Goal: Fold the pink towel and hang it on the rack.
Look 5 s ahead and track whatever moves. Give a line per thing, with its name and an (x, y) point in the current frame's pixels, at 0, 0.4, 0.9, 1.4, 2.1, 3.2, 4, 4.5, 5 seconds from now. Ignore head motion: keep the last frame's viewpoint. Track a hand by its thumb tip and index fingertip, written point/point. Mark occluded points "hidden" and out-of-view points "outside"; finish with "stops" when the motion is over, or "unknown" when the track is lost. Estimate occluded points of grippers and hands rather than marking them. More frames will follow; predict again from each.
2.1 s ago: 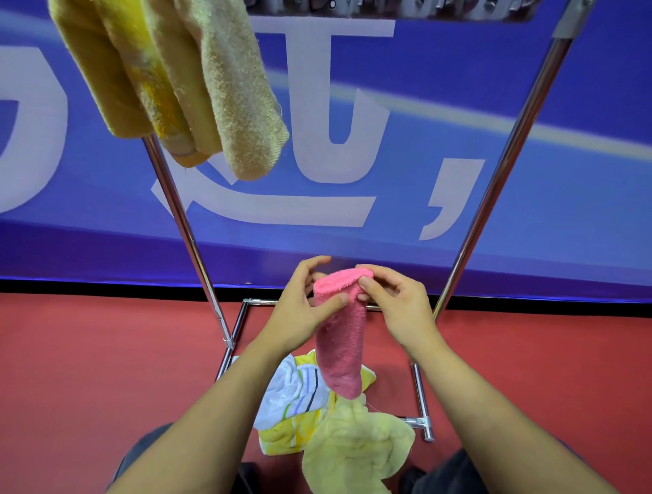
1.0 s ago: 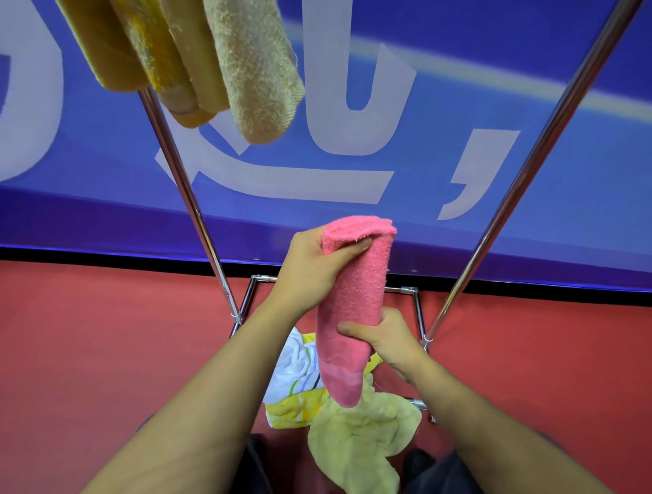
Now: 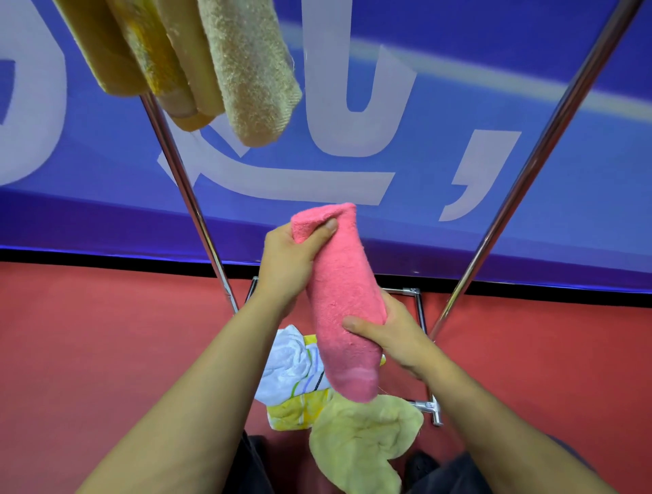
pink towel: (342, 297) (346, 342) (374, 332) (374, 323) (369, 338) (365, 285) (371, 121) outside outside
left hand: (333, 223)/(335, 218) (313, 264)/(312, 268) (347, 239)/(387, 272) (386, 295)/(382, 286) (384, 319)/(389, 302) (380, 324)/(378, 272) (301, 140)/(320, 148) outside outside
right hand: (343, 323)/(347, 290) (343, 332)/(345, 261) (389, 273)/(387, 228) (386, 265)/(387, 229) (374, 274)/(376, 271) (363, 270)/(358, 268) (406, 144)/(394, 124) outside outside

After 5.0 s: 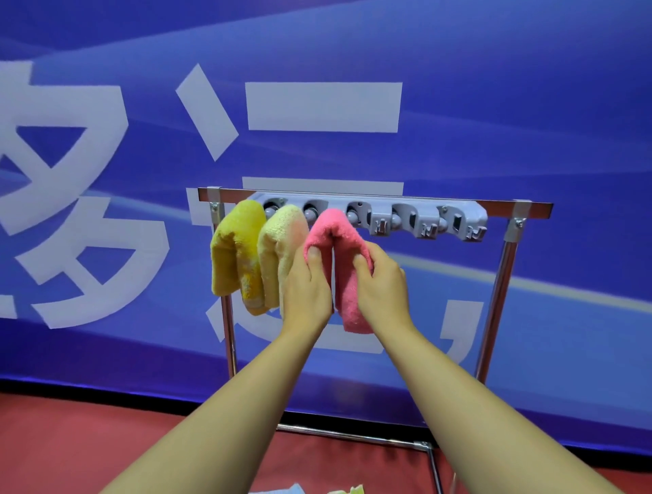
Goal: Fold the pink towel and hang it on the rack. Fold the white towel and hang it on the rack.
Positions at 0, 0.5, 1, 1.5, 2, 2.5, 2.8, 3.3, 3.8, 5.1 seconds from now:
pink towel: (341, 255) (336, 266) stops
white striped towel: (285, 490) (285, 490) (285, 490) outside outside (356, 451) (397, 438) outside (398, 480) (353, 453)
left hand: (310, 243)/(325, 241) (331, 317)/(334, 305) (341, 492)/(333, 480) outside outside (340, 397)/(344, 409) (361, 349)/(378, 356) (376, 342)/(385, 355) (337, 430)/(377, 478) (289, 376)/(293, 396)
right hand: (360, 256)/(349, 244) (367, 320)/(369, 298) outside outside outside (352, 492)/(385, 431) (355, 436)/(410, 375) (418, 412)/(449, 368) (396, 385)/(398, 355) (435, 411)/(425, 402)

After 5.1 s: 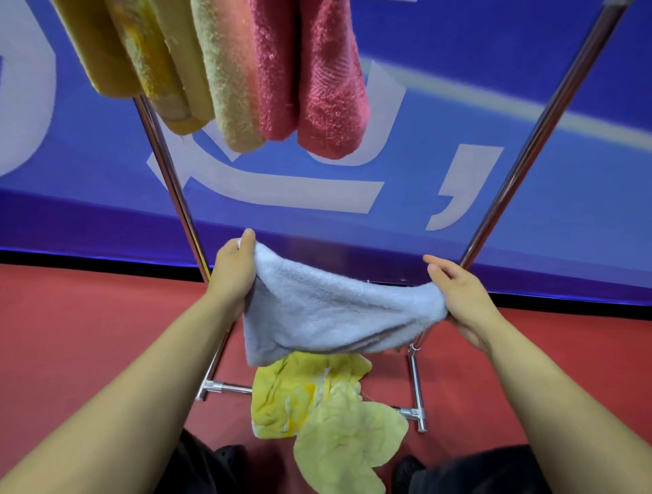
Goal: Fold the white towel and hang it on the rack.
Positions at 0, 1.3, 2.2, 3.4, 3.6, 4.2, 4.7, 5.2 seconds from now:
white striped towel: (331, 311) (337, 329) (347, 328) (345, 302) (342, 313) (351, 312) (350, 327) (342, 326)
left hand: (251, 228)/(258, 252) (276, 285)/(273, 264) (267, 286)/(258, 296) (257, 238)/(258, 255) (249, 238)/(253, 253) (276, 245)/(279, 257) (340, 262)/(344, 268) (329, 248)/(349, 261)
right hand: (431, 267)/(420, 257) (421, 313)/(432, 323) (426, 312)/(435, 319) (448, 279)/(454, 290) (444, 291)/(446, 291) (428, 263)/(426, 265) (364, 265)/(358, 264) (347, 261)/(345, 259)

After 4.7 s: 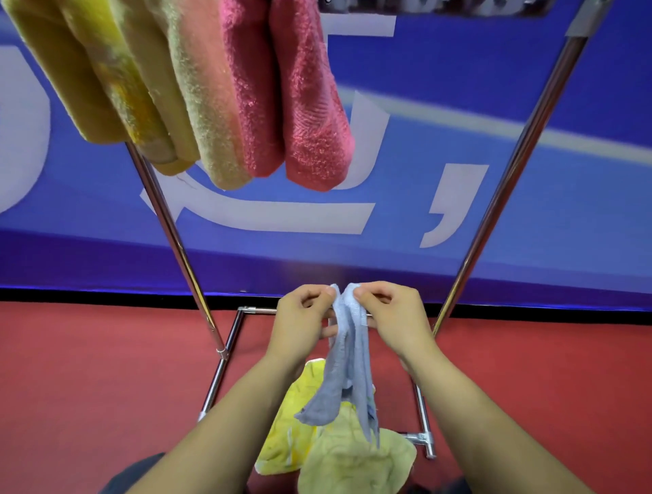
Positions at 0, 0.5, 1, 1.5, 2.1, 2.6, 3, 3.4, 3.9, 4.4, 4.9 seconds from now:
white striped towel: (346, 356) (338, 356) (352, 333) (357, 336) (360, 331) (351, 329) (366, 344) (369, 353) (340, 363) (336, 371) (332, 367)
left hand: (333, 289)/(337, 295) (320, 276)/(342, 288) (311, 302)/(318, 287) (331, 326)/(328, 310) (320, 305)/(304, 313) (322, 298)/(315, 283) (331, 327)/(342, 305) (338, 358)/(365, 323) (333, 333)/(332, 304) (333, 341)/(329, 317) (315, 330)/(333, 322)
right hand: (357, 291)/(352, 290) (340, 288)/(338, 286) (369, 279)/(364, 280) (383, 276)/(377, 275) (399, 272)/(396, 273) (405, 269)/(400, 272) (403, 275)/(398, 277) (391, 286)/(387, 289) (354, 311)/(351, 311) (335, 329)/(332, 330) (325, 339)/(330, 319)

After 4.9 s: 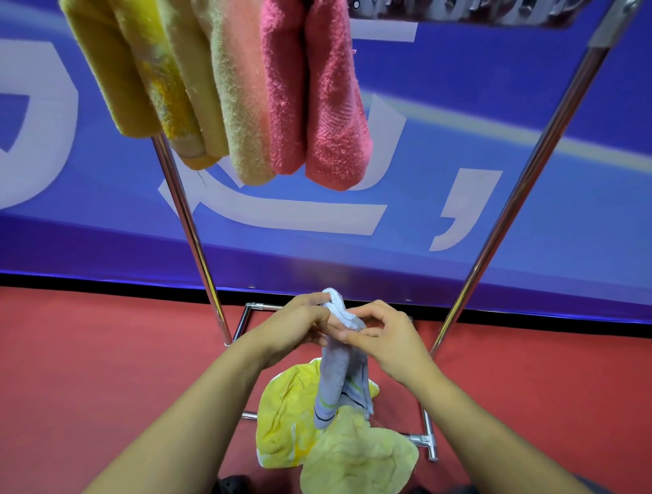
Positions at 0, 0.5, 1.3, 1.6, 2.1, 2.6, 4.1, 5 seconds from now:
white striped towel: (343, 362) (352, 352) (354, 344) (350, 342) (337, 330) (329, 311) (347, 361) (374, 349)
left hand: (328, 325)/(345, 318) (342, 305)/(329, 300) (366, 300)/(366, 284) (362, 286)/(365, 269) (361, 282)/(357, 264) (346, 249)/(341, 244) (322, 303)/(314, 301) (389, 326)/(383, 310)
right hand: (337, 335)/(342, 315) (365, 301)/(367, 299) (376, 277)/(370, 272) (368, 290)/(373, 261) (329, 325)/(337, 304) (315, 365)/(325, 360) (344, 341)/(337, 294) (379, 294)/(377, 260)

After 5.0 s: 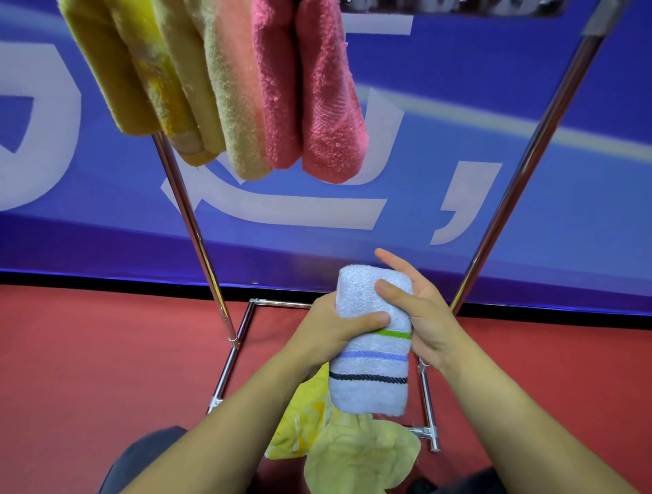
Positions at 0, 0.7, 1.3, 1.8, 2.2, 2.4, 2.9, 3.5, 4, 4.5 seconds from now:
white striped towel: (371, 339) (351, 363) (378, 343) (356, 341) (361, 314) (365, 306) (398, 221) outside (407, 31) (389, 69)
left hand: (386, 317)/(381, 301) (374, 337)/(375, 332) (370, 378)/(378, 348) (369, 328)/(367, 320) (364, 309)/(372, 300) (363, 284)/(379, 293) (356, 212)/(368, 234) outside outside/(388, 2) (368, 140)/(365, 122)
right hand: (376, 285)/(374, 252) (359, 316)/(357, 298) (389, 286)/(388, 282) (369, 287)/(375, 269) (359, 288)/(355, 285) (368, 286)/(361, 280) (423, 212)/(411, 200) outside outside (415, 138)/(420, 104)

